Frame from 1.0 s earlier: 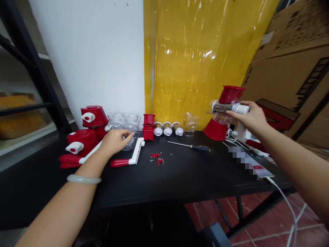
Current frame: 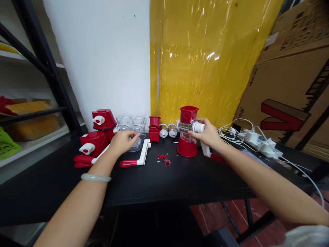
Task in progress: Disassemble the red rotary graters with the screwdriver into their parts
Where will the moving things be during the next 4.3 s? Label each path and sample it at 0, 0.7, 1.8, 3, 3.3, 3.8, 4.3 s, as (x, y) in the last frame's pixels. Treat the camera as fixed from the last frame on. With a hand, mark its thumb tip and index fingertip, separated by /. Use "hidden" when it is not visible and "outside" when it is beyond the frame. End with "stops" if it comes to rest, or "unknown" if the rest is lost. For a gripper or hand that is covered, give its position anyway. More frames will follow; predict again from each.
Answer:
red grater base: (187, 148) (188, 150) (188, 155) stops
clear plastic grater housing: (187, 130) (187, 132) (186, 136) (194, 130) (194, 130) (194, 130) (197, 129)
red food pusher: (188, 115) (189, 115) (192, 118) (198, 97) (180, 106) (157, 121) (157, 124)
white crank with red grip: (206, 149) (203, 151) (206, 157) (204, 151) stops
left hand: (139, 136)/(138, 138) (139, 136)/(138, 138) (139, 136)/(138, 139) (151, 127)/(152, 125) (179, 106)/(181, 105) (164, 122)/(150, 114) (165, 127)/(152, 120)
right hand: (189, 133)/(197, 122) (188, 132)/(198, 123) (188, 135)/(201, 130) (200, 99)/(202, 99) (187, 105)/(182, 104) (187, 117)/(185, 111) (189, 116)/(185, 111)

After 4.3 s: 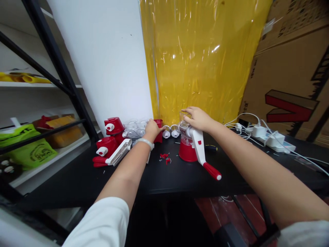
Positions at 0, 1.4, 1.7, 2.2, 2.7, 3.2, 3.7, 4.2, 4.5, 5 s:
red grater base: (188, 152) (192, 157) (192, 159) (186, 157) (185, 157) (186, 157) (185, 156) (184, 156) (185, 154) (185, 157)
clear plastic grater housing: (186, 128) (186, 128) (193, 134) (188, 126) (188, 127) (188, 127) (189, 127) (188, 127) (192, 125) (188, 129)
white crank with red grip: (200, 148) (186, 154) (181, 156) (167, 149) (166, 147) (168, 141) (166, 145) (164, 147) (145, 127) (154, 158)
metal grater drum: (185, 130) hidden hidden (190, 132) (188, 132) (188, 133) (189, 132) (189, 133) (193, 130) (194, 134)
left hand: (166, 128)/(154, 122) (193, 146)/(182, 134) (193, 145)/(183, 130) (176, 140)/(175, 129) (178, 131)/(173, 132) (177, 130)/(174, 133) (177, 129)/(175, 133) (175, 127)/(172, 131) (142, 117)/(145, 122) (166, 142)/(157, 141)
right hand: (183, 116)/(181, 112) (177, 119)/(183, 111) (179, 116)/(189, 112) (202, 127)/(202, 132) (190, 139)/(187, 133) (191, 139)/(187, 133) (191, 139)/(188, 133) (192, 139)/(189, 133) (196, 138)/(194, 133) (196, 136)/(193, 134)

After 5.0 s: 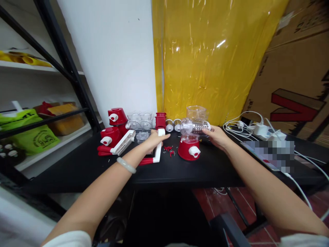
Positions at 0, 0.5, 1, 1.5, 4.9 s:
white crank with red grip: (158, 150) (160, 151) (158, 149) (163, 128) (163, 128)
metal grater drum: (200, 128) (224, 124) (196, 103) (176, 115) (172, 112)
left hand: (171, 135)/(162, 133) (166, 140)/(162, 139) (163, 140)/(159, 138) (174, 122)/(175, 114) (172, 122)/(175, 119)
right hand: (202, 130)/(199, 128) (231, 118)/(232, 120) (193, 96)/(196, 99) (170, 108)/(172, 112) (183, 119)/(182, 119)

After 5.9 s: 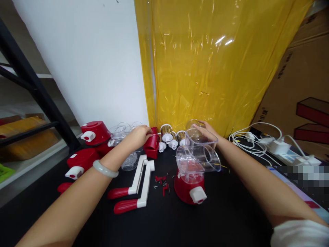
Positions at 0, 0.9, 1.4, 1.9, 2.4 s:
left hand: (150, 135)/(151, 136) (182, 198)/(180, 171) (185, 200)/(183, 176) (186, 197)/(184, 178) (184, 195)/(182, 175)
right hand: (193, 125)/(197, 121) (192, 148)/(185, 127) (187, 147)/(185, 133) (188, 148)/(183, 134) (204, 150)/(188, 120)

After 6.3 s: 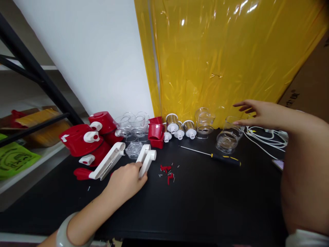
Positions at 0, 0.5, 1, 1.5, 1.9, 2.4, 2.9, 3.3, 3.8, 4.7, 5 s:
white crank with red grip: (146, 165) (146, 170) (144, 170) (141, 172) (140, 168) (133, 161) (140, 156) (142, 155) (139, 157) (140, 157) (142, 158)
black and yellow screwdriver: (214, 156) (214, 156) (205, 156) (200, 147) (194, 146) (197, 152) (198, 151) (198, 152) (197, 152) (198, 148) (199, 149)
left hand: (144, 173)/(140, 175) (146, 167)/(138, 175) (156, 171)/(152, 157) (153, 168)/(152, 153) (150, 155)/(147, 153) (143, 155)/(142, 153) (146, 156)/(141, 140) (147, 156)/(140, 140) (146, 154)/(145, 149) (147, 157)/(144, 146) (148, 159)/(145, 148)
right hand: (232, 123)/(234, 108) (201, 144)/(200, 137) (215, 156)/(211, 156) (208, 150)/(207, 144) (202, 144)/(202, 144) (207, 149)/(209, 148) (206, 147)/(211, 144) (203, 146)/(211, 147) (210, 146)/(217, 149) (226, 129)/(217, 139) (217, 134)/(220, 146)

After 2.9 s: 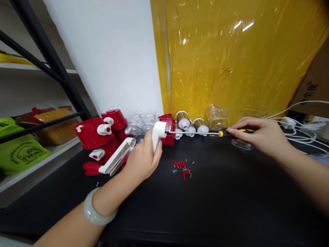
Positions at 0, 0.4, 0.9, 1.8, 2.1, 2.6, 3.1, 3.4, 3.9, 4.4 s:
white crank with red grip: (157, 138) (157, 137) (154, 137) (156, 139) (158, 141) (162, 163) (163, 146) (162, 159) (162, 144) (161, 162)
black and yellow screwdriver: (220, 134) (219, 135) (220, 132) (218, 131) (219, 133) (223, 135) (221, 140) (222, 137) (226, 139) (225, 138)
left hand: (160, 144)/(154, 129) (161, 144)/(153, 129) (161, 140)/(159, 136) (162, 145)/(157, 135) (163, 148)/(158, 138) (168, 153)/(166, 148) (165, 153)/(160, 141) (169, 154)/(167, 152) (166, 153)/(159, 138) (168, 152)/(166, 148)
right hand: (227, 132)/(231, 132) (223, 131)/(231, 135) (232, 128)/(240, 132) (248, 110)/(238, 124) (237, 118)/(241, 133) (243, 124)/(247, 130) (227, 130)/(234, 146) (240, 126)/(247, 138) (232, 126)/(236, 141) (242, 131)/(251, 141)

